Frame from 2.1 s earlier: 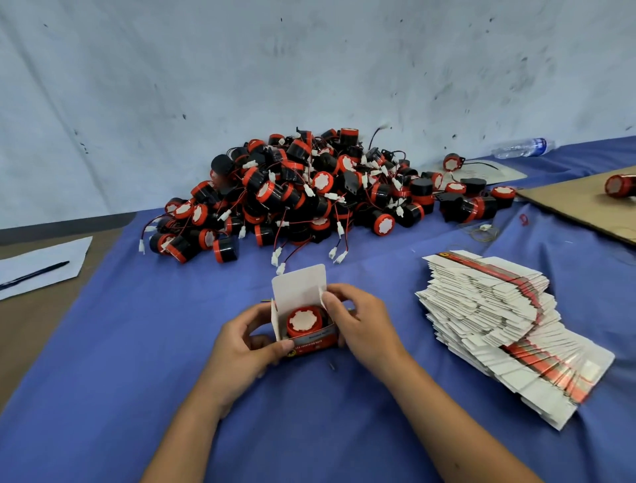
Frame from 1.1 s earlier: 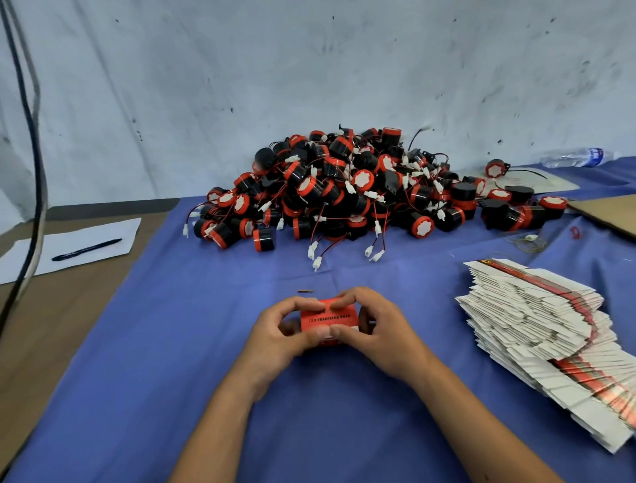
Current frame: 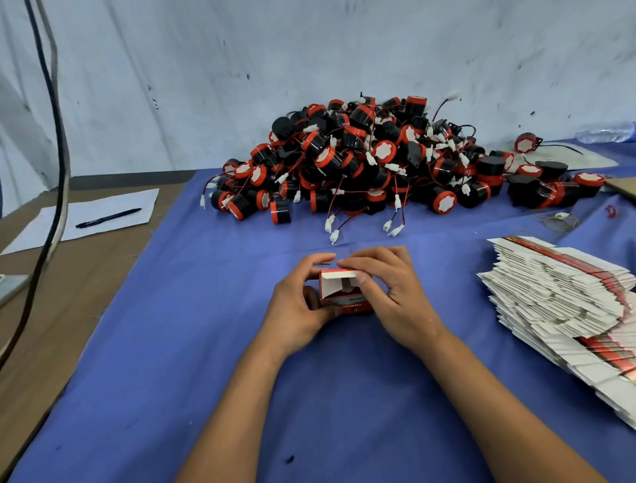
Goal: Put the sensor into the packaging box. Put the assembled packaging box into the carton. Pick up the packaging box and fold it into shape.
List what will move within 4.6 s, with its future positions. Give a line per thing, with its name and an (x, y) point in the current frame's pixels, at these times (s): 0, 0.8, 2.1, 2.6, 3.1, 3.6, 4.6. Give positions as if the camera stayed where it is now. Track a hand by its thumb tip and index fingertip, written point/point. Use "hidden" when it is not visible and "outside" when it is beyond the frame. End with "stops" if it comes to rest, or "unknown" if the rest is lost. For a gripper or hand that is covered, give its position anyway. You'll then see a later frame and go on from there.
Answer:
red and white packaging box: (344, 292) (344, 288) outside hidden hidden hidden hidden
red and white packaging box: hidden hidden hidden hidden (535, 253) (525, 191) (363, 272)
left hand: (345, 309)/(335, 259) (327, 287)/(321, 291) outside outside (560, 297)/(547, 275) (490, 213)/(485, 222) (355, 283)/(344, 242)
right hand: (360, 272)/(342, 263) (363, 285)/(355, 276) outside unknown

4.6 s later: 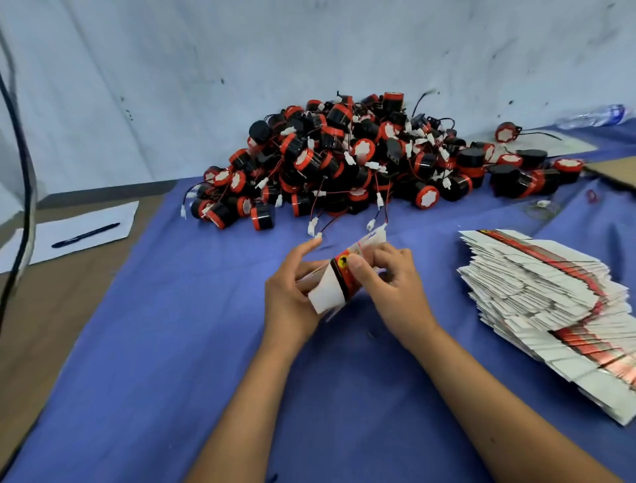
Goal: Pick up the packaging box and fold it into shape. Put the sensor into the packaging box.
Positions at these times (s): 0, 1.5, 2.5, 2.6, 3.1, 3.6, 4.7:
red and white packaging box: (343, 276) (323, 271) (335, 272) (333, 273) (323, 281) (329, 283) (226, 264)
left hand: (338, 287)/(324, 245) (300, 246)/(323, 236) (311, 248)/(337, 222) (302, 243)/(325, 219) (286, 236)/(313, 234) (301, 241)/(302, 218) (194, 257)/(207, 270)
right hand: (351, 257)/(362, 281) (328, 289)/(329, 276) (328, 274)/(336, 260) (330, 275)/(335, 261) (324, 287)/(320, 265) (323, 298)/(318, 268) (282, 221)/(240, 209)

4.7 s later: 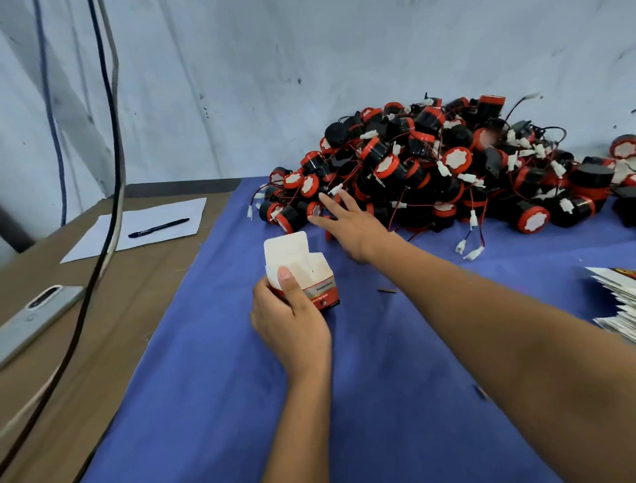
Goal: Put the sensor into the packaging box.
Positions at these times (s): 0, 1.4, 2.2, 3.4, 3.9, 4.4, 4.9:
red and white packaging box: (306, 279) (421, 334) (436, 324) (434, 313) (441, 319) (438, 300) (438, 328)
red and black round sensor: hidden (422, 290) (440, 318) hidden hidden hidden (435, 320)
left hand: (275, 269)/(283, 283) (398, 298)/(409, 302) (429, 306)/(412, 293) (420, 322)/(420, 313) (453, 342)/(434, 308) (444, 347)/(433, 309) (423, 341)/(419, 304)
right hand: (358, 233)/(313, 215) (419, 309)/(424, 263) (515, 307)/(517, 306) (436, 311)/(430, 325) (438, 306)/(434, 310) (442, 333)/(429, 345) (441, 303)/(437, 295)

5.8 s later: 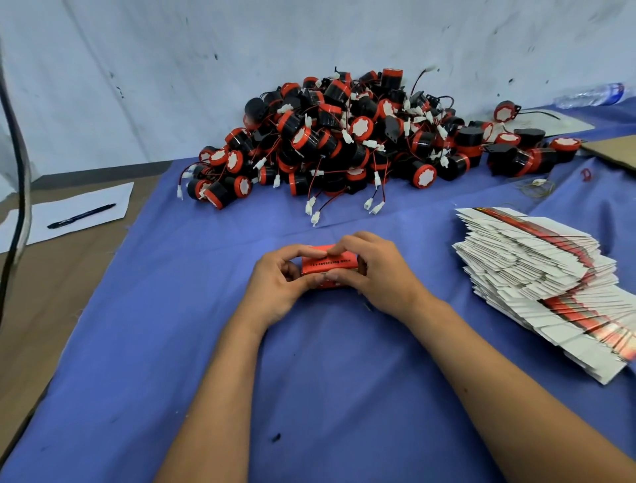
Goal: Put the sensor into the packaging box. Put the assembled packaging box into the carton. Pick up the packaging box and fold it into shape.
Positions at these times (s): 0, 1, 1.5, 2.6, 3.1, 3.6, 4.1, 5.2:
red and white packaging box: (329, 267) (328, 267) (330, 262) (407, 232) hidden hidden hidden hidden
red and white packaging box: hidden hidden hidden hidden hidden hidden (485, 219) (314, 243)
left hand: (329, 274)/(326, 251) (328, 285)/(317, 244) (314, 255)/(317, 258) (410, 206)/(414, 216) unknown
right hand: (327, 272)/(330, 256) (332, 264)/(326, 248) (344, 257)/(344, 253) (414, 250)/(416, 213) outside outside (504, 227)/(504, 228) (313, 242)/(338, 259)

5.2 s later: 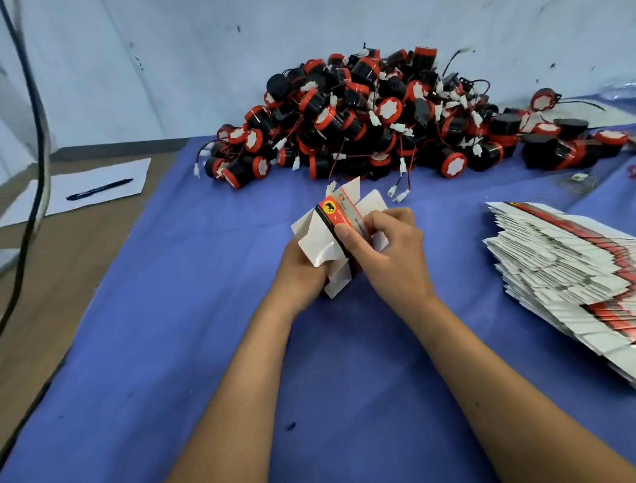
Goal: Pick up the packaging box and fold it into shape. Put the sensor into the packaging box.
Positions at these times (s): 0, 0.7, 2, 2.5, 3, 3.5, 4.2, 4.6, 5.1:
red and white packaging box: (338, 229) (332, 238) (317, 229) (343, 242) (347, 240) (351, 212) (290, 157) (308, 141) (308, 194)
left hand: (343, 241)/(352, 230) (347, 224)/(360, 220) (320, 218)/(312, 203) (314, 203)/(345, 190) (313, 205)/(349, 198) (296, 207)/(318, 201) (264, 164)/(270, 161) (293, 143)/(298, 138) (281, 194)/(290, 195)
right hand: (338, 227)/(361, 247) (353, 213)/(326, 241) (327, 228)/(320, 221) (334, 237)/(336, 216) (345, 241)/(342, 215) (338, 245)/(345, 241) (319, 129)/(335, 75) (322, 132)/(314, 101) (351, 214)/(362, 190)

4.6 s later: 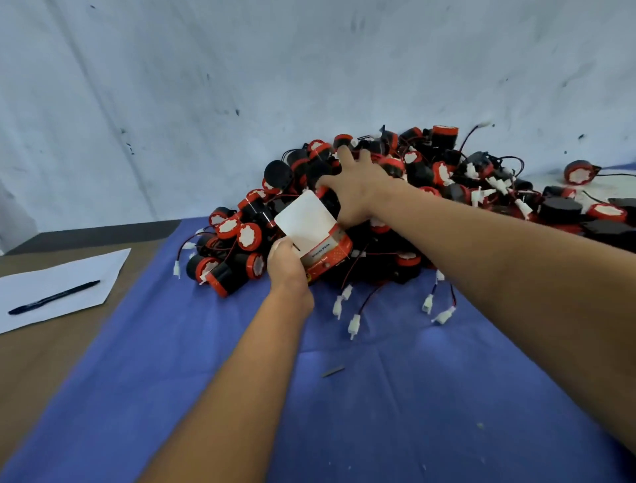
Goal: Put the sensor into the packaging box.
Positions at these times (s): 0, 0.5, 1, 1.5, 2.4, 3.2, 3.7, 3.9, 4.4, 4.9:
red and white packaging box: (315, 239) (317, 331) (256, 423) outside (338, 430) (346, 439) (372, 458) (361, 438) (359, 416) (376, 472)
red and black round sensor: hidden (379, 328) (362, 482) (286, 427) hidden hidden hidden hidden hidden hidden
left hand: (295, 241)/(302, 236) (279, 330)/(291, 335) (191, 430)/(208, 430) (283, 426)/(299, 405) (354, 429)/(330, 424) (344, 439)/(333, 433) (367, 449)/(342, 443) outside/(351, 432) outside/(351, 422) (351, 473)/(365, 451)
right hand: (332, 225)/(320, 187) (379, 352)/(391, 309) outside/(376, 449) (274, 459)/(293, 391) (383, 457)/(368, 457) (357, 433)/(341, 435) (330, 432)/(338, 427) (351, 439)/(357, 465) (356, 458)/(347, 453) (357, 427)/(351, 438)

